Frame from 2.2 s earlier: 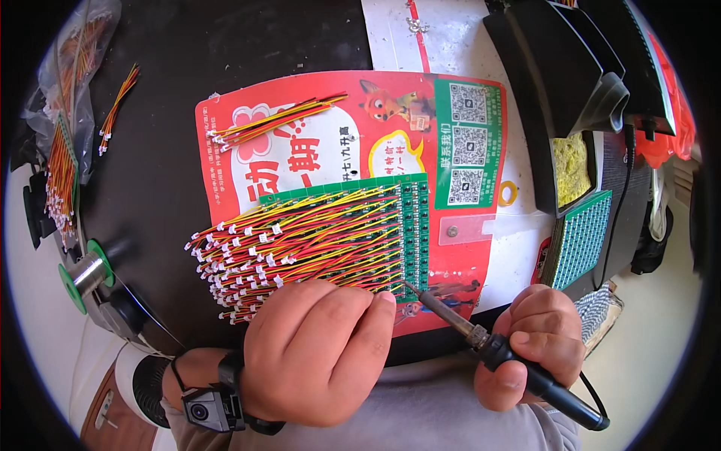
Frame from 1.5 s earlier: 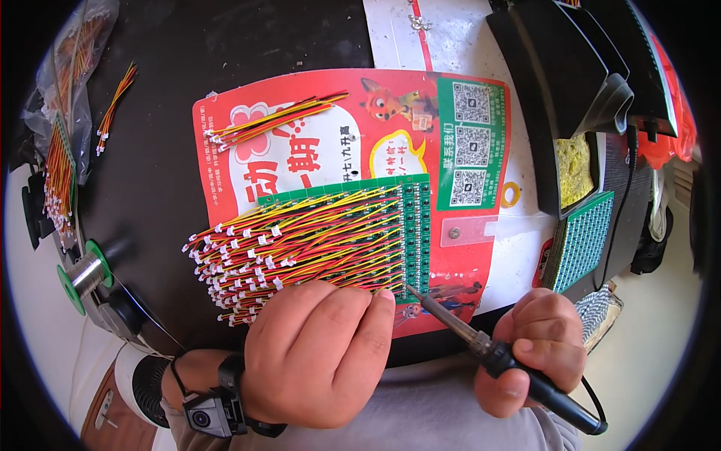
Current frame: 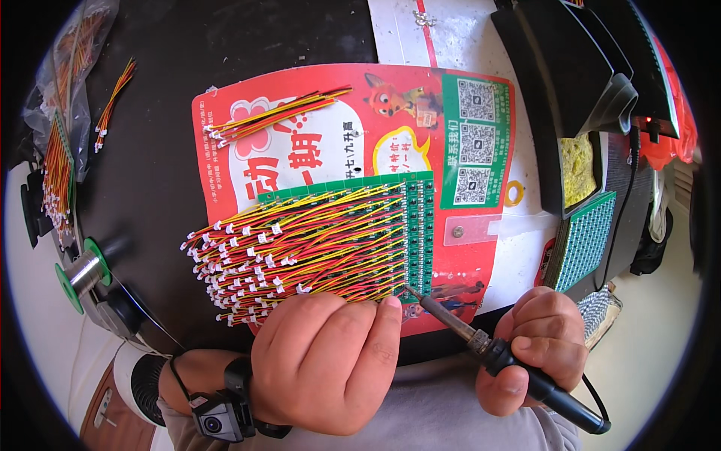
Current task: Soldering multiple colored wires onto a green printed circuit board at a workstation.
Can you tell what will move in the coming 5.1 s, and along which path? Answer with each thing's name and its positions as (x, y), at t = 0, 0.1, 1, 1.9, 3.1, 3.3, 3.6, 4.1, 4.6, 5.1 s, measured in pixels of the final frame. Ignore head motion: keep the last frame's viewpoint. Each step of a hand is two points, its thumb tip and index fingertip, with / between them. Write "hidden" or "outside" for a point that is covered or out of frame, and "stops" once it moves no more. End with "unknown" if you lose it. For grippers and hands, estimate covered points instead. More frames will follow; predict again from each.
black-handled soldering iron: (504, 359) (504, 358) (508, 358) (505, 359) (517, 355) (520, 354) (523, 353) (522, 359) (515, 358) (511, 363)
small bunch of colored wires: hidden hidden hidden hidden hidden (274, 115) (251, 110) (351, 366) (413, 350) (378, 302)
left hand: (380, 318)/(385, 303) (380, 319)/(385, 304) (378, 319)/(382, 302) (366, 314)/(382, 300) (189, 138)/(193, 112) (203, 136)/(208, 117) (180, 154)/(180, 139) (294, 326)/(337, 321) (381, 344)/(393, 337) (373, 327)/(384, 312)

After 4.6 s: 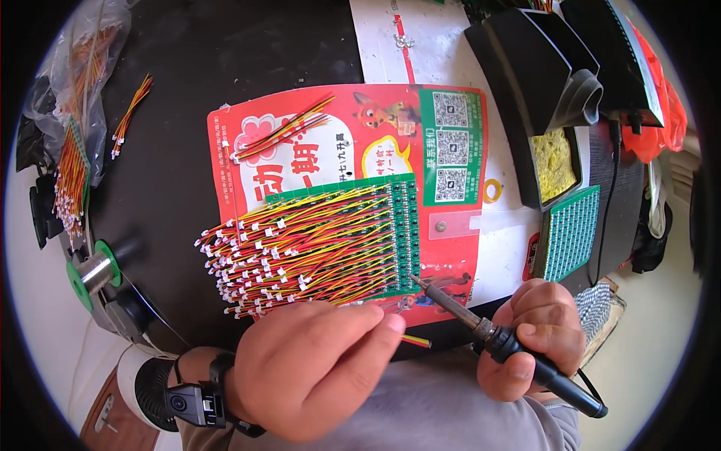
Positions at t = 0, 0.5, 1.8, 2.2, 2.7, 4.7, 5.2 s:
black-handled soldering iron: (504, 343) (500, 348) (496, 353) (498, 346) (492, 341) stops
small bunch of colored wires: (406, 337) (373, 293) (369, 289) (366, 278) (367, 286) stops
left hand: (376, 334)/(386, 323) (369, 318)/(378, 301) (366, 317)/(371, 301) (362, 305)/(371, 283) (368, 308)/(374, 295) (363, 303)/(371, 292) (361, 303)/(370, 293)
right hand: (488, 362)/(523, 334) (477, 365)/(516, 340) (474, 368)/(504, 338) (504, 374)/(520, 338) (469, 358)/(510, 332) (485, 366)/(507, 332) (482, 366)/(506, 331)

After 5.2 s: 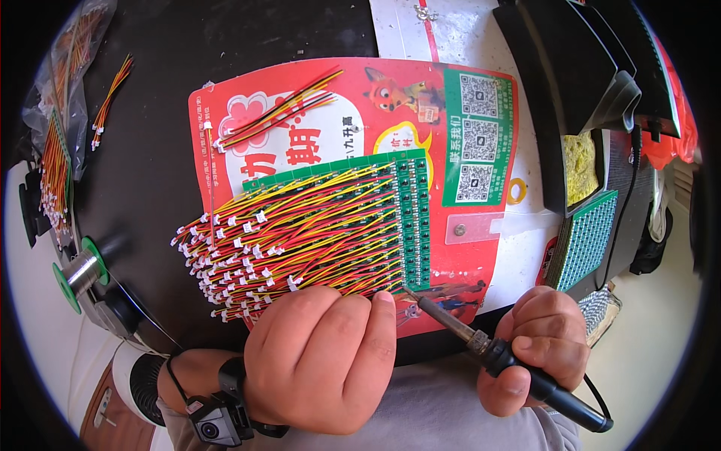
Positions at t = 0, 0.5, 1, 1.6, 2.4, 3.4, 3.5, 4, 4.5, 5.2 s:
black-handled soldering iron: (502, 359) (508, 365) (525, 361) (529, 351) (529, 351) (533, 350) (533, 348) (576, 353) (539, 316) (526, 310)
green circuit board with colored wires: (338, 225) (338, 225) (338, 225) (335, 226) (336, 262) (336, 262) (336, 262) (337, 272) (341, 271) (346, 265)
small bunch of colored wires: (370, 292) (369, 291) (369, 290) (334, 300) (261, 283) (247, 256) (265, 249) (328, 239) (378, 230) (377, 225)
colored wire with white connector: (211, 169) (211, 169) (211, 169) (211, 169) (211, 169) (195, 205) (204, 199) hidden hidden hidden
left hand: (364, 309)/(374, 301) (369, 318)/(376, 298) (368, 318)/(374, 301) (346, 306)/(355, 287) (315, 292)/(304, 273) (247, 254)/(234, 224) (260, 255)/(245, 223) (333, 272)/(357, 262) (356, 259)/(395, 233) (355, 259)/(391, 226)
right hand: (495, 385)/(520, 345) (503, 393)/(526, 353) (529, 403)/(553, 352) (509, 405)/(550, 342) (504, 378)/(548, 340) (528, 385)/(554, 335) (530, 383)/(554, 335) (582, 378)/(599, 335) (504, 333)/(559, 297) (510, 345)/(550, 298)

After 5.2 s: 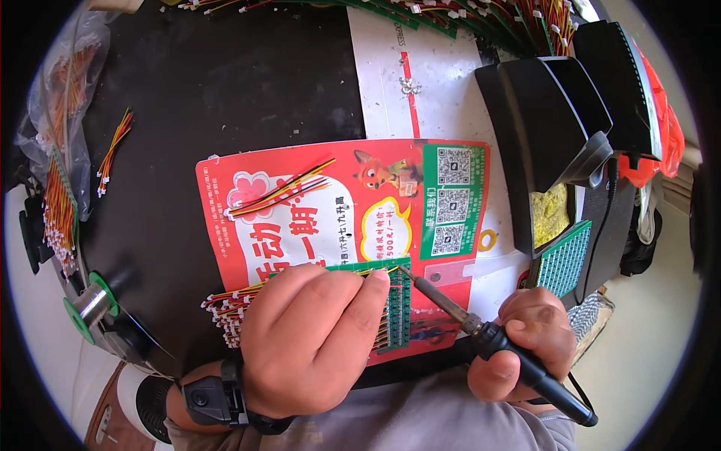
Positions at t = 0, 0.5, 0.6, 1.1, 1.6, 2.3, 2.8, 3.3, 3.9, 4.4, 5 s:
black-handled soldering iron: (492, 341) (491, 338) (500, 346) (507, 346) (504, 341) (492, 340) (498, 344) (495, 341) (492, 341) (492, 341) (512, 353)
small bunch of colored wires: (366, 273) (366, 273) (366, 274) (350, 288) (364, 281) (364, 279) (365, 277) (365, 280) (366, 277) (366, 278) hidden
right hand: (478, 369)/(514, 330) (460, 360)/(509, 329) (468, 371)/(517, 332) (478, 389)/(532, 338) (480, 372)/(527, 329) (482, 374)/(515, 331) (488, 381)/(521, 336) (474, 363)/(518, 334) (469, 364)/(514, 333) (468, 361)/(514, 333) (502, 385)/(539, 345)

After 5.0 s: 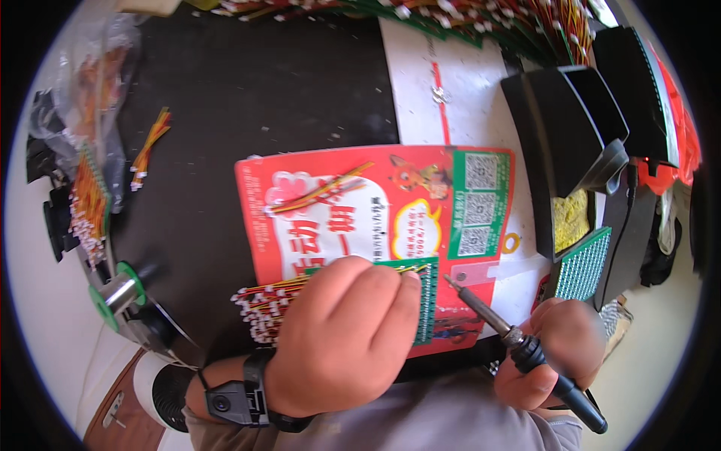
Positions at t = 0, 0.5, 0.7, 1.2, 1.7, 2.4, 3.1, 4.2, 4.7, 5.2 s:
black-handled soldering iron: (526, 351) (527, 344) (528, 343) (529, 342) (525, 348) (521, 349) (505, 345) (510, 349) (506, 345) (511, 349)
small bunch of colored wires: (319, 196) (329, 185) (322, 194) (328, 224) (386, 316) (420, 314) (393, 272) (397, 286) stops
left hand: (383, 295)/(407, 279) (273, 208)/(285, 186) (265, 210)/(282, 186) (264, 224)/(277, 213) (370, 346)/(364, 333) (400, 317)/(417, 305) (373, 297)/(404, 279) (380, 309)/(408, 298) (382, 302)/(403, 290) (379, 302)/(404, 285)
right hand: (514, 382)/(552, 345) (517, 363)/(551, 334) (513, 358)/(549, 331) (508, 358)/(548, 332) (519, 377)/(546, 334) (499, 368)/(542, 341) (494, 373)/(526, 337) (504, 384)/(532, 344) (481, 362)/(526, 337) (488, 373)/(532, 342)

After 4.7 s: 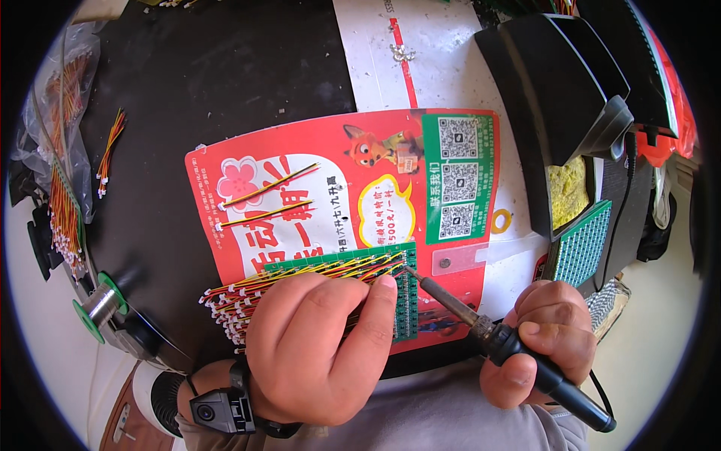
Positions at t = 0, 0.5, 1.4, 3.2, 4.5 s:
black-handled soldering iron: (504, 343) (509, 348) (508, 347) (518, 315) (614, 297)
small bunch of colored wires: (374, 274) (373, 273) (371, 277) (364, 259) hidden
left hand: (360, 297)/(380, 284) (356, 298)/(381, 279) (366, 300)/(380, 284) (345, 292)/(372, 266) (244, 257)/(243, 241)
right hand: (475, 363)/(526, 333) (483, 376)/(533, 338) (504, 383)/(537, 335) (467, 405)/(551, 377) (570, 314)/(626, 295)

